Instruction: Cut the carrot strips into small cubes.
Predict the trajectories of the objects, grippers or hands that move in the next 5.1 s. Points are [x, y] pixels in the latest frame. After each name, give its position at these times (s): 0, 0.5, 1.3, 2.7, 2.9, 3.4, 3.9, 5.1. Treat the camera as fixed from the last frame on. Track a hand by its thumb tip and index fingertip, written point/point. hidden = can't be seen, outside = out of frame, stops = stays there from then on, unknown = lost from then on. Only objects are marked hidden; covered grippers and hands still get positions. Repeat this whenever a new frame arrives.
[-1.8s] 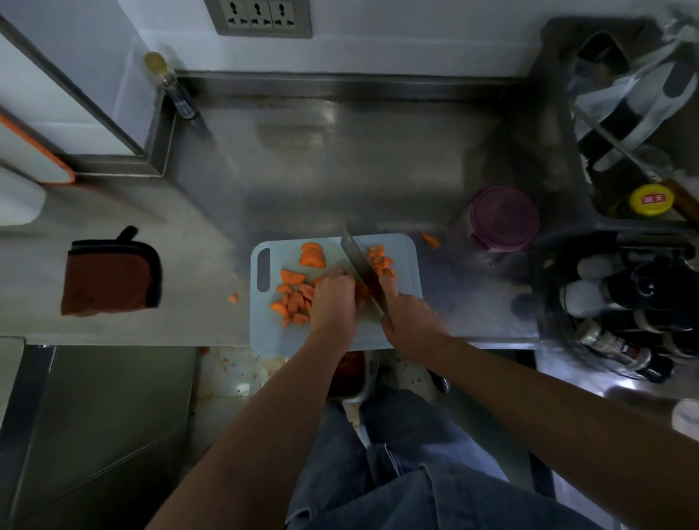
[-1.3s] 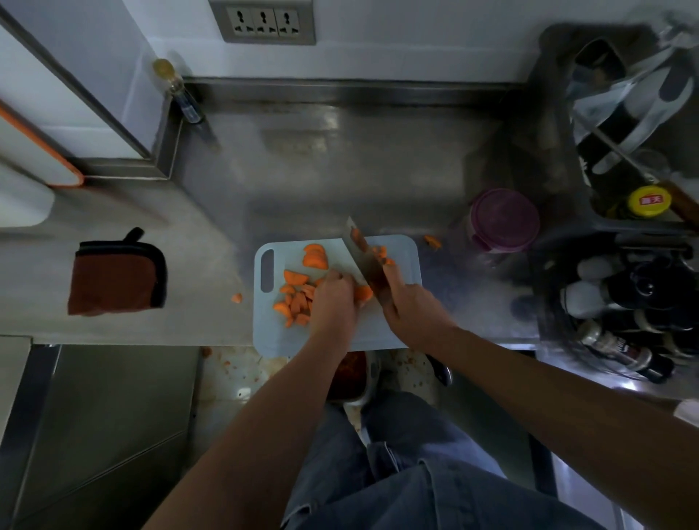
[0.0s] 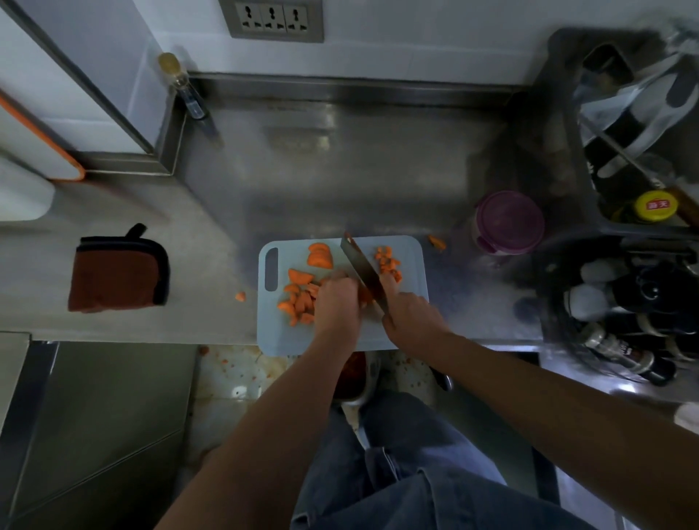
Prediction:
steel kitchen cleaver: [368, 275] [370, 267] [367, 266] [356, 278] [375, 265] [376, 293] [381, 278] [384, 270]
left hand: [356, 294]/[359, 292] [356, 293]/[356, 288] [354, 293]/[354, 290] [340, 286]/[347, 289] [350, 292]/[347, 295] [339, 313]/[330, 295] [325, 287]/[319, 278] [368, 267]/[359, 278]
right hand: [386, 312]/[379, 278] [385, 296]/[384, 262] [383, 296]/[381, 259] [375, 315]/[369, 284] [383, 292]/[382, 256] [393, 325]/[390, 285] [393, 303]/[401, 263] [395, 301]/[405, 258]

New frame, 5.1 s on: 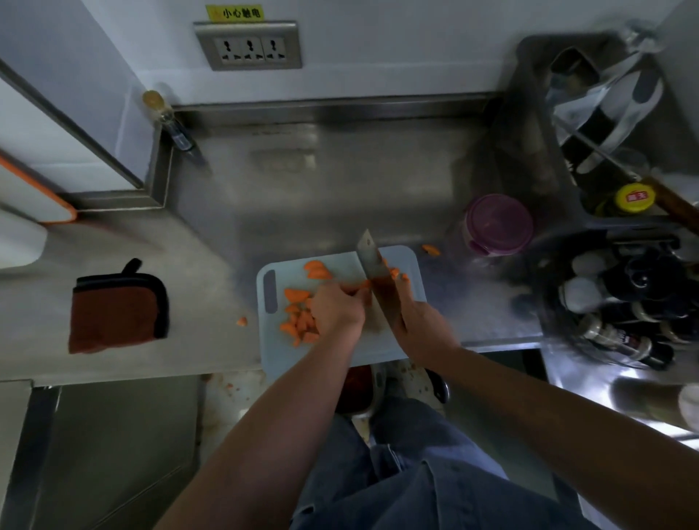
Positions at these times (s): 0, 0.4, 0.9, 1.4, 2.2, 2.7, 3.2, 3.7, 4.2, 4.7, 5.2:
steel kitchen cleaver: [381, 282] [380, 291] [375, 292] [372, 292] [373, 288] [372, 293] [366, 293] [391, 271] [398, 276] [398, 282] [384, 289]
carrot slice cut into strips: [362, 287] [368, 299] [368, 301] [366, 302] [368, 302] [366, 304] [365, 304] [371, 292] [376, 295] [374, 297] [362, 310]
left hand: [365, 280]/[358, 292] [366, 290]/[358, 305] [370, 294]/[361, 307] [365, 301]/[360, 307] [364, 303]/[359, 310] [367, 302]/[362, 309] [361, 303]/[355, 304] [357, 289]/[350, 290] [363, 297]/[370, 271] [365, 298]/[368, 274] [358, 315]/[343, 286]
right hand: [395, 312]/[400, 269] [400, 329]/[392, 289] [400, 328]/[387, 294] [397, 331]/[384, 296] [395, 318]/[385, 285] [398, 328]/[386, 294] [392, 330]/[380, 296] [403, 300]/[401, 273] [407, 304]/[404, 285] [411, 311]/[408, 287] [404, 322]/[398, 277]

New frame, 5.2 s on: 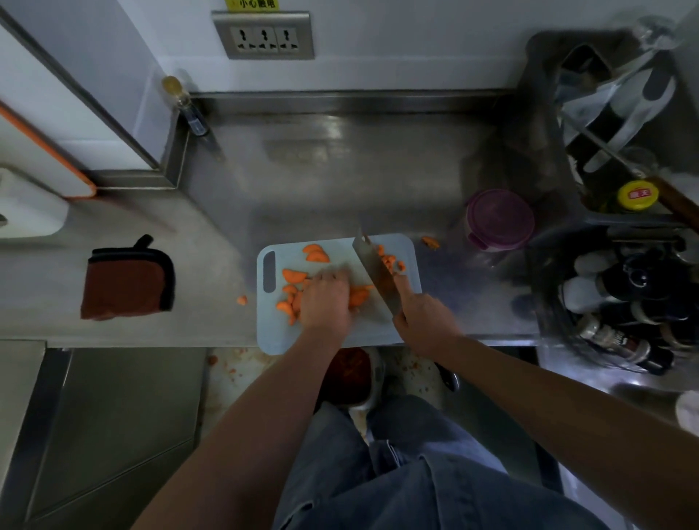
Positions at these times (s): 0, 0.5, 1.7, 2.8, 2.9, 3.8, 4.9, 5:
steel kitchen cleaver: [380, 276] [374, 277] [360, 278] [363, 289] [365, 287] [357, 288] stops
carrot slice cut into strips: [358, 296] [360, 296] [358, 297] [360, 303] [360, 303] [354, 306] stops
left hand: [354, 301]/[341, 272] [351, 298]/[348, 290] [348, 294]/[351, 296] [341, 302]/[347, 297] [347, 302]/[350, 295] [337, 298]/[340, 298] [335, 302]/[337, 304] [333, 303]/[336, 305]
right hand: [398, 310]/[394, 265] [393, 309]/[386, 273] [381, 310]/[372, 286] [384, 330]/[374, 289] [385, 328]/[379, 293] [376, 327]/[369, 291] stops

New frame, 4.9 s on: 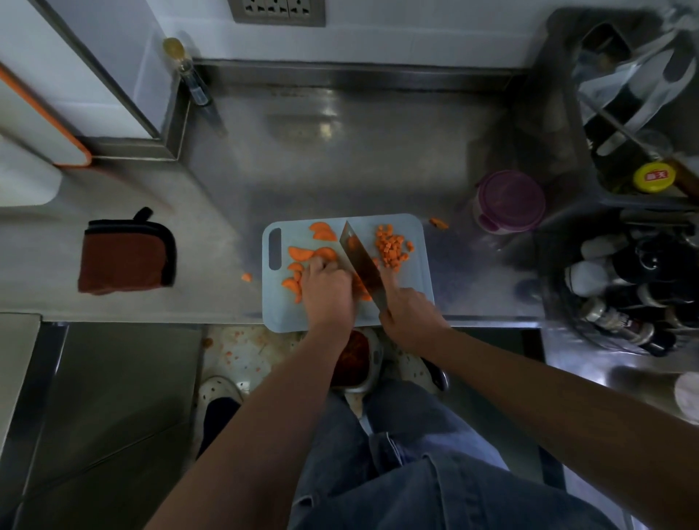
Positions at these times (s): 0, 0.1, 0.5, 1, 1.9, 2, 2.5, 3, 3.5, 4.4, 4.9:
steel kitchen cleaver: [366, 268] [365, 269] [361, 268] [363, 270] [361, 272] [361, 271] [374, 266] [384, 274] [366, 285] [357, 263] [364, 258]
left hand: [343, 280]/[344, 283] [341, 282]/[343, 283] [342, 286]/[343, 289] [353, 302]/[349, 295] [349, 297]/[345, 288] [347, 295]/[339, 276] [355, 299]/[336, 266] [351, 303]/[331, 275] [347, 309]/[328, 281] [308, 268]/[317, 256] [307, 252]/[305, 252]
right hand: [384, 307]/[378, 272] [382, 309]/[376, 271] [381, 310]/[377, 265] [384, 307]/[377, 269] [382, 315]/[378, 270] [383, 314]/[379, 272] [388, 299]/[386, 262] [394, 307]/[395, 274] [387, 322]/[381, 283] [376, 293]/[372, 265] [380, 286]/[377, 261]

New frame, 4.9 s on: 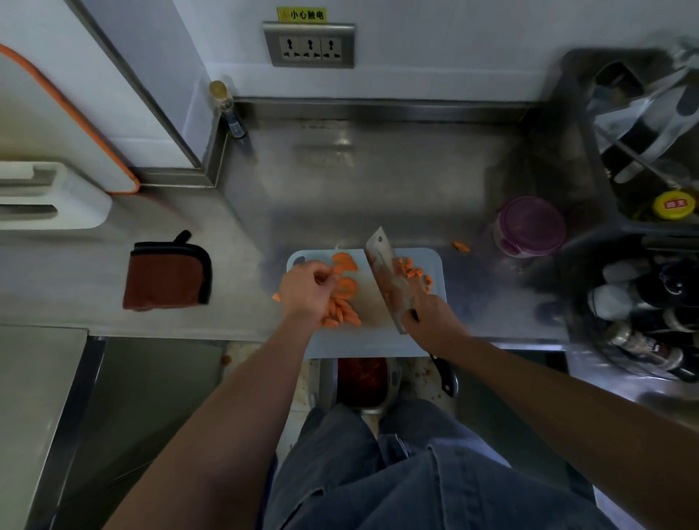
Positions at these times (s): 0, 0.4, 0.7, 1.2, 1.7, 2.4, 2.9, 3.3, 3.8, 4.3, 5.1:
steel kitchen cleaver: [390, 280] [405, 291] [401, 292] [398, 297] [393, 291] [389, 294] [394, 293] [388, 297] [397, 277] [411, 284] [405, 285]
carrot slice cut into strips: [324, 278] [381, 296] [383, 302] [384, 303] [383, 304] [382, 305] [383, 305] [381, 308] [384, 303] [389, 308] [386, 302]
left hand: [335, 273]/[333, 273] [382, 290]/[373, 299] [376, 292]/[367, 299] [377, 297]/[364, 300] [375, 297]/[364, 297] [368, 305]/[361, 296] [372, 298]/[363, 295] [367, 300]/[361, 295] [380, 295]/[366, 299] [372, 298]/[377, 293] [378, 303]/[375, 294]
right hand: [406, 307]/[402, 283] [416, 318]/[419, 278] [414, 325]/[414, 291] [416, 333]/[409, 302] [413, 327]/[406, 300] [409, 334]/[403, 301] [413, 332]/[408, 305] [408, 338]/[403, 308] [413, 311]/[413, 281] [421, 314]/[424, 276] [412, 316]/[418, 283]

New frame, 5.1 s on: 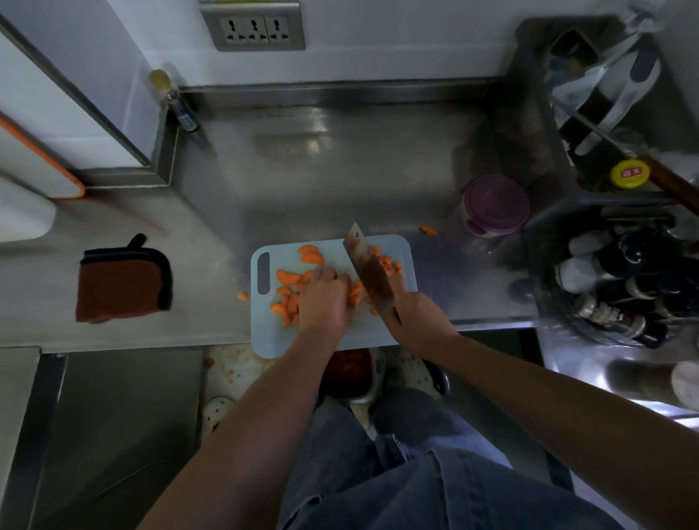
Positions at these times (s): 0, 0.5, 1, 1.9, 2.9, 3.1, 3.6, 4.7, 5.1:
steel kitchen cleaver: [372, 274] [360, 280] [359, 278] [356, 281] [353, 285] [351, 285] [348, 281] [356, 296] [361, 296]
left hand: [347, 294]/[344, 285] [330, 289]/[342, 282] [338, 292]/[339, 289] [338, 295]/[337, 294] [330, 296]/[335, 295] [326, 295]/[333, 294] [334, 298]/[334, 296] [335, 313]/[323, 301] [336, 314]/[324, 304]
right hand: [381, 305]/[385, 271] [382, 318]/[375, 290] [379, 313]/[372, 290] [376, 318]/[369, 295] [374, 326]/[367, 300] [372, 327]/[368, 303] [370, 320]/[364, 293] [378, 329]/[374, 301] [380, 326]/[376, 295]

